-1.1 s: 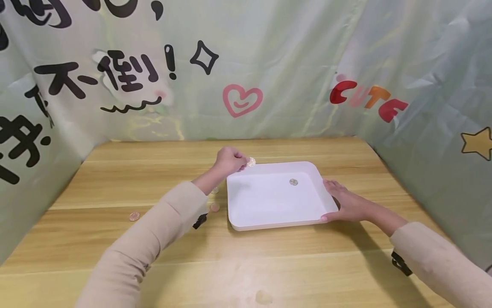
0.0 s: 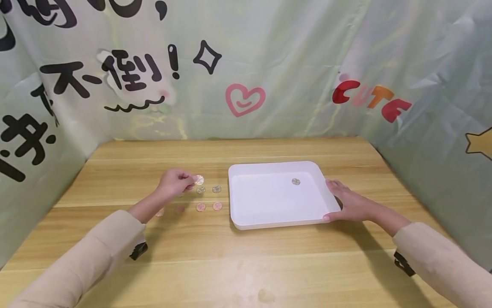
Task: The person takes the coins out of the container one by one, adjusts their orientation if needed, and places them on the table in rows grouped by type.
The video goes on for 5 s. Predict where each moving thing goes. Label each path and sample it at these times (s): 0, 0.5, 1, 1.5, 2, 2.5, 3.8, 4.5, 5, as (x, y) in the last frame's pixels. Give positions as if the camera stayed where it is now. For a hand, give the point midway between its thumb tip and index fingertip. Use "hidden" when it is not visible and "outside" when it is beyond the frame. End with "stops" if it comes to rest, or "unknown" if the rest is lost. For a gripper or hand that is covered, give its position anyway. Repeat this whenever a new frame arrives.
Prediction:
silver coin: (199, 180) (175, 184) (160, 195) stops
left hand: (198, 182) (174, 186) (159, 198) (157, 200) (164, 185) (200, 185) (270, 177) (299, 161) (306, 168)

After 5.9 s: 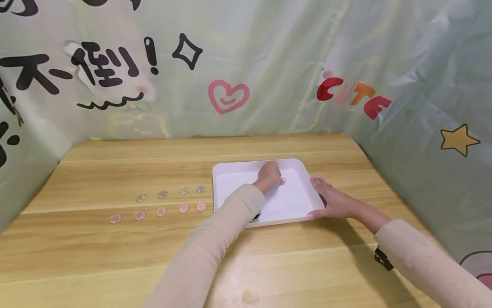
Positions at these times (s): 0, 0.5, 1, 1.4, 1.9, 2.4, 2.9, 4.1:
silver coin: (282, 181) (278, 178) (276, 165) (263, 159) (243, 161) (225, 164) (204, 172) (138, 190)
left hand: (285, 181) (281, 177) (278, 165) (265, 159) (244, 162) (226, 165) (204, 173) (136, 193)

